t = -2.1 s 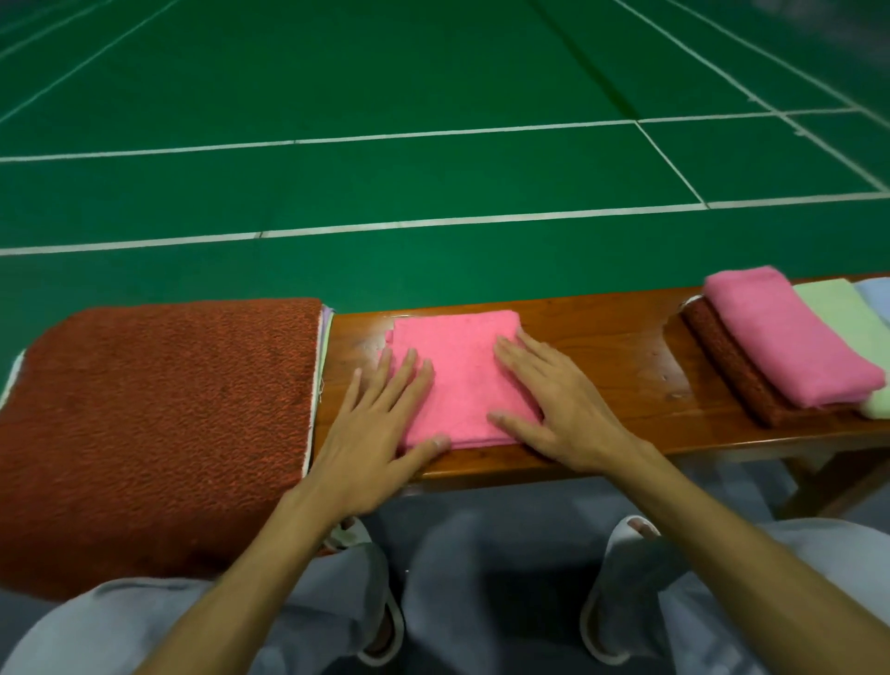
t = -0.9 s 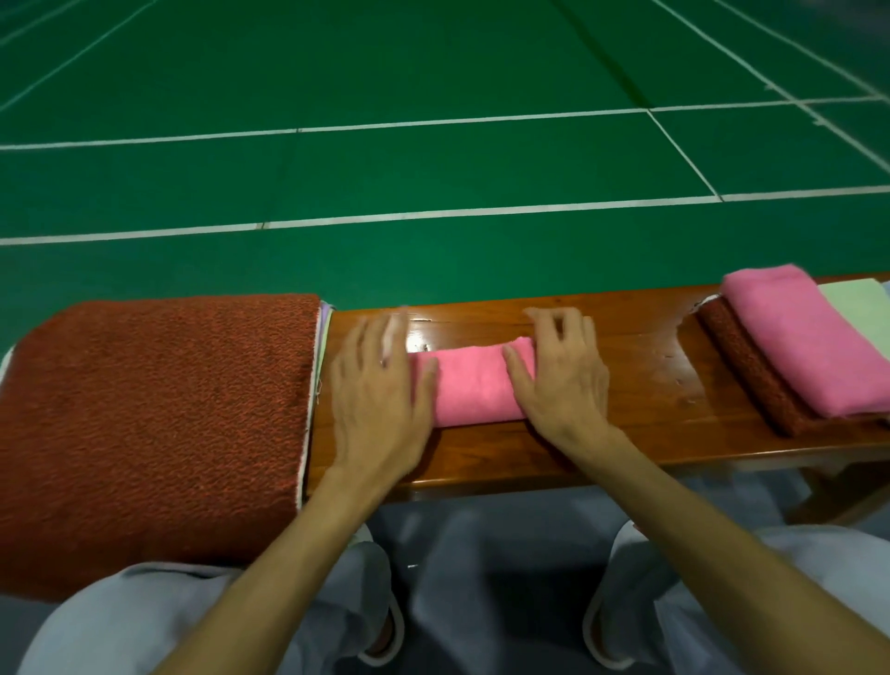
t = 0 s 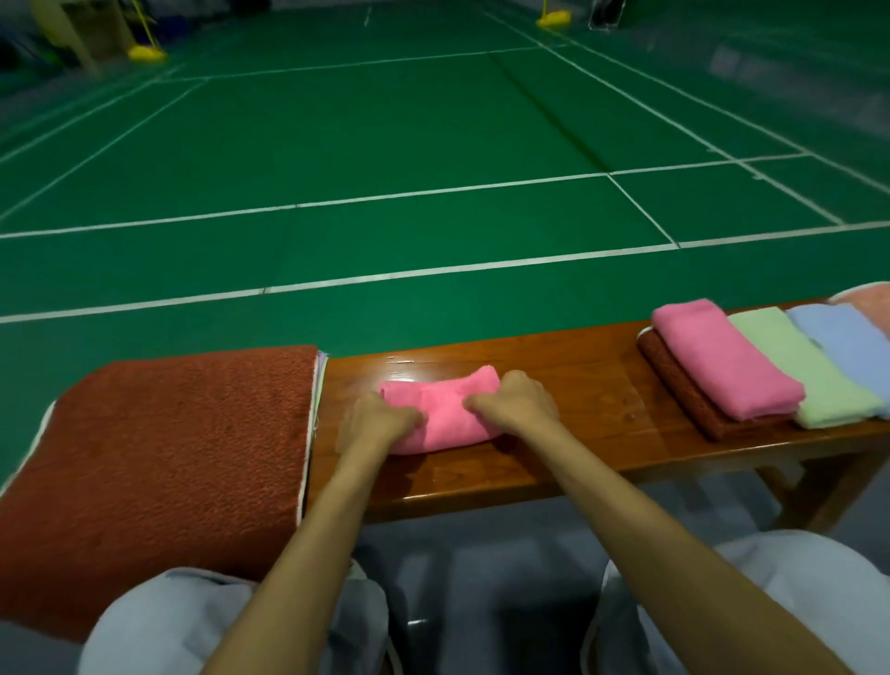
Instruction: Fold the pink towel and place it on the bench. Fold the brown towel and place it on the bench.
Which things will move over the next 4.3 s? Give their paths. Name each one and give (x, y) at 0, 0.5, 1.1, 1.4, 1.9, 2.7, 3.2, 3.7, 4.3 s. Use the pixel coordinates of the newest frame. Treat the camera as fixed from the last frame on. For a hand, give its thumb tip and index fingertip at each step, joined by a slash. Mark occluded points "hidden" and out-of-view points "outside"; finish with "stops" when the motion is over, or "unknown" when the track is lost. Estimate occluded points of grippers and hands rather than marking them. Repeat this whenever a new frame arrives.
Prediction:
pink towel: (441, 412) (650, 303) outside outside outside outside hidden hidden hidden
brown patterned towel: (170, 473) (170, 473) (170, 473) (170, 473) (170, 473) (170, 473) (200, 468) stops
left hand: (428, 414)/(390, 408) (577, 291)/(563, 292) outside outside/(881, 278) outside (691, 290)/(693, 255) (162, 410)/(158, 387) (34, 456)/(33, 460) outside
right hand: (466, 398)/(497, 397) (659, 316)/(685, 256) outside outside outside (690, 295)/(703, 251) (290, 412)/(307, 416) (289, 412)/(293, 420) (325, 358)/(319, 363)

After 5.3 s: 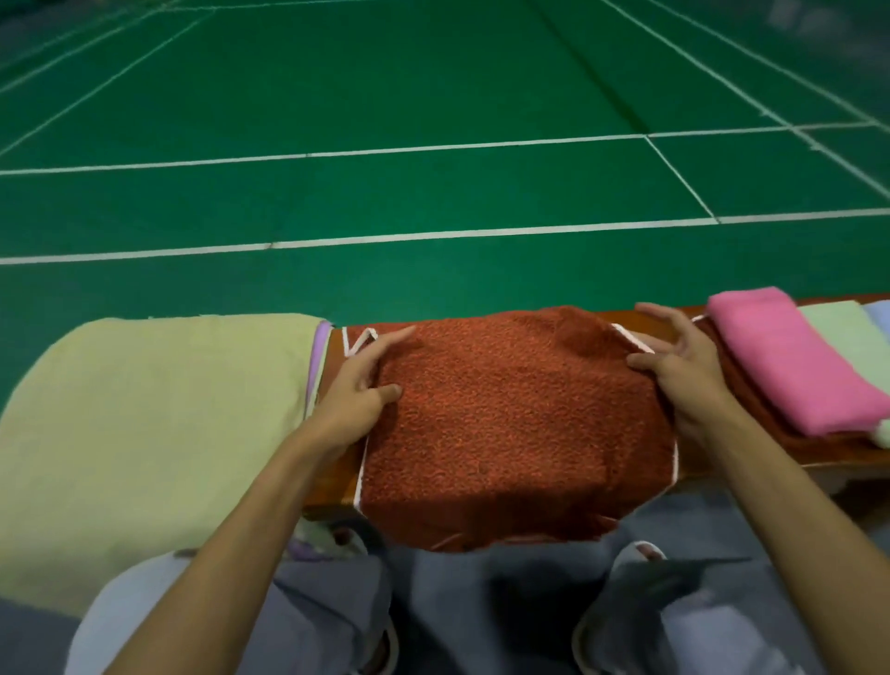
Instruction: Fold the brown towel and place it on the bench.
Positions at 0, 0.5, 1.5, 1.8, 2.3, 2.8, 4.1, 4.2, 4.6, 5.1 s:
brown patterned towel: (515, 425) (503, 423) (500, 424) (494, 427) (487, 349) (493, 326) (484, 426) (484, 424) (483, 424) (495, 425)
left hand: (394, 398)/(419, 338) (460, 409)/(443, 355) (363, 364)/(363, 325) (347, 397)/(353, 384) (321, 232)/(314, 223) (312, 385)/(309, 363) (399, 382)/(385, 349) (387, 381)/(359, 352) (374, 383)/(366, 387) (348, 392)/(354, 372)
right hand: (629, 374)/(631, 315) (535, 398)/(539, 345) (641, 374)/(628, 298) (635, 373)/(620, 368) (654, 204)/(640, 197) (715, 323)/(699, 317) (564, 376)/(576, 336) (563, 373)/(584, 331) (579, 378)/(594, 376) (632, 382)/(608, 351)

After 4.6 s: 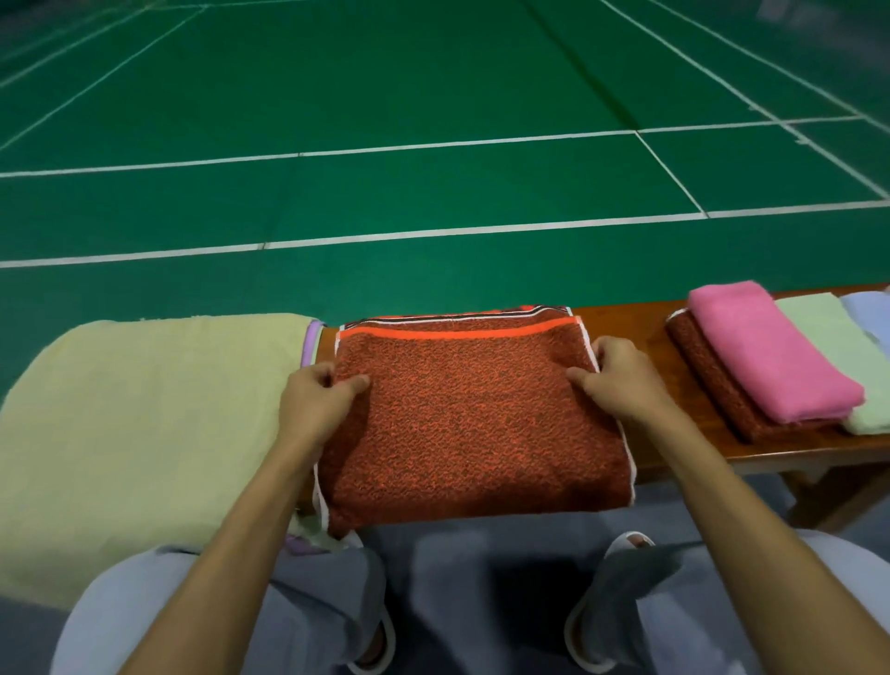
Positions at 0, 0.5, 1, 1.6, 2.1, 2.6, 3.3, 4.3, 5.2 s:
brown patterned towel: (470, 418) (479, 417) (456, 267) (476, 397) (476, 396) (472, 395) (452, 383) (443, 395) (447, 408)
left hand: (365, 381)/(357, 384) (339, 389)/(344, 370) (276, 301)/(270, 288) (386, 401)/(355, 409) (448, 400)/(429, 351) (482, 407)/(463, 355) (405, 312)/(456, 317) (446, 388)/(439, 343) (392, 457)/(407, 442)
right hand: (566, 372)/(580, 370) (615, 374)/(591, 345) (641, 265)/(640, 229) (658, 398)/(646, 409) (516, 387)/(528, 342) (569, 375)/(605, 381) (437, 389)/(430, 292) (445, 397)/(443, 347) (522, 457)/(499, 437)

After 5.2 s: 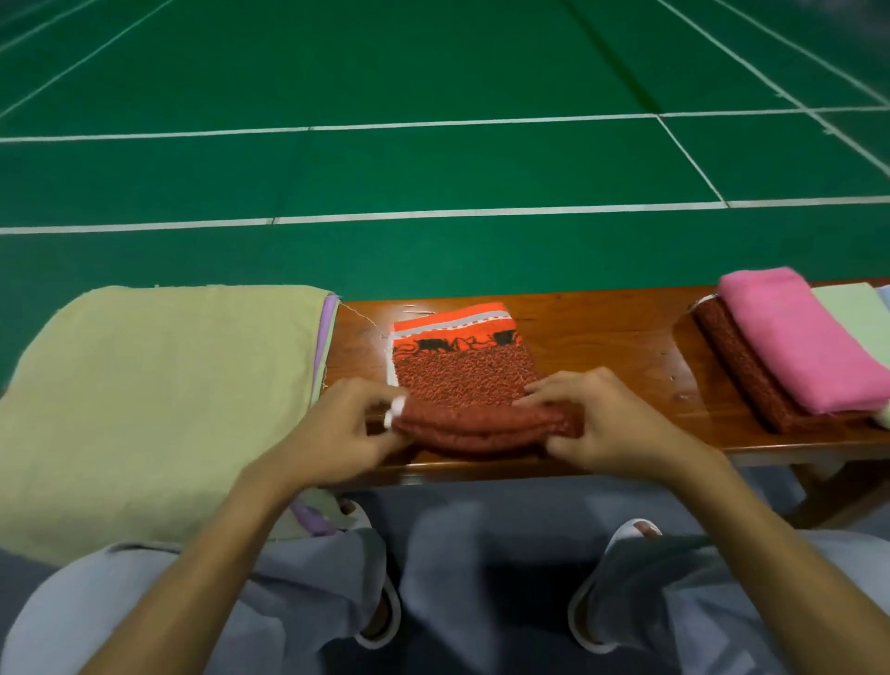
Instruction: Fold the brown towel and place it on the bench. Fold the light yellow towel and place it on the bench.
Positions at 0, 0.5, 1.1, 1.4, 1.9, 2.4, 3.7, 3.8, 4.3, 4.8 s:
brown patterned towel: (467, 385) (457, 371) (461, 377) (463, 377) (491, 359) (655, 279) outside outside stops
left hand: (411, 433)/(427, 418) (399, 348)/(403, 372) (422, 362)/(421, 330) (415, 348)/(372, 371) (466, 347)/(448, 341) (606, 251)/(635, 212) outside outside (649, 310)/(640, 247) (190, 372)/(181, 328)
right hand: (545, 437)/(520, 417) (504, 326)/(521, 334) (502, 367)/(509, 324) (526, 344)/(559, 334) (522, 346)/(544, 329) (746, 266)/(759, 209) outside outside (661, 305)/(658, 254) (297, 376)/(315, 334)

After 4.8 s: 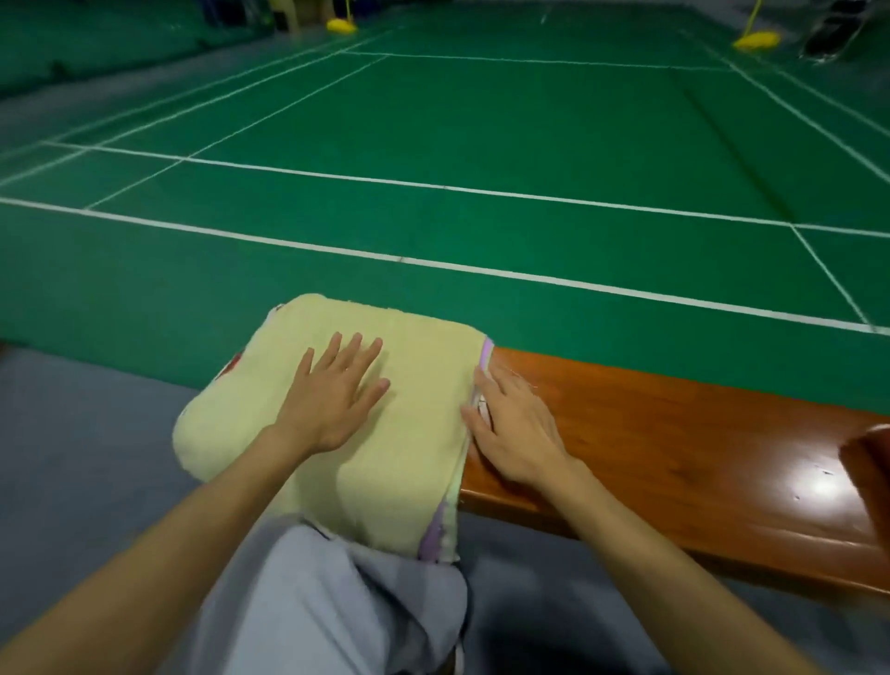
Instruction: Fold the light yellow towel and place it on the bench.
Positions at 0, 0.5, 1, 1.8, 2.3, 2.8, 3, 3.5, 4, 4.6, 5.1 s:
light yellow towel: (364, 418) (353, 416) (454, 423) (641, 473) (642, 473) (649, 474) (656, 473) (668, 468) (698, 305) (645, 456) (633, 462)
left hand: (383, 378)/(376, 340) (250, 361)/(250, 366) (381, 336)/(375, 344) (615, 441)/(593, 385) (552, 407)/(519, 383) (549, 409)/(540, 375) (525, 422)/(540, 405) (527, 385)/(527, 385) (536, 264)/(541, 255) (504, 499)/(503, 501) (609, 419)/(595, 394)
right hand: (466, 402)/(480, 370) (458, 391)/(458, 395) (625, 367)/(613, 375) (658, 455)/(666, 406) (758, 440)/(787, 432) (774, 440)/(783, 411) (805, 464)/(784, 425) (844, 432)/(826, 435) outside (832, 574)/(820, 581) (669, 430)/(670, 397)

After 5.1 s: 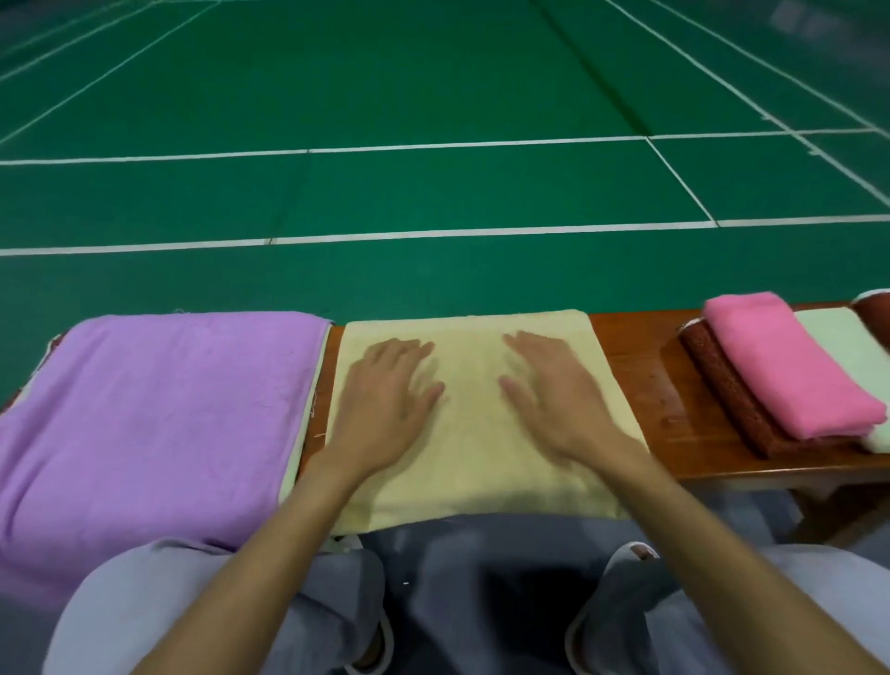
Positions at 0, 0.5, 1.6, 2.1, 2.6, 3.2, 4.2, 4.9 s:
light yellow towel: (476, 418) (483, 419) (482, 411) (482, 343) (489, 393) (484, 394) (499, 393) (470, 396)
left hand: (441, 381)/(433, 356) (396, 386)/(373, 345) (355, 374)/(356, 325) (318, 290)/(327, 282) (371, 449)/(354, 418) (440, 381)/(423, 335) (497, 398)/(473, 346) (474, 364)/(493, 350)
right hand: (504, 377)/(506, 342) (567, 369)/(587, 331) (606, 367)/(589, 323) (653, 286)/(642, 268) (657, 429)/(639, 405) (520, 375)/(528, 331) (595, 345)/(601, 341) (472, 360)/(478, 273)

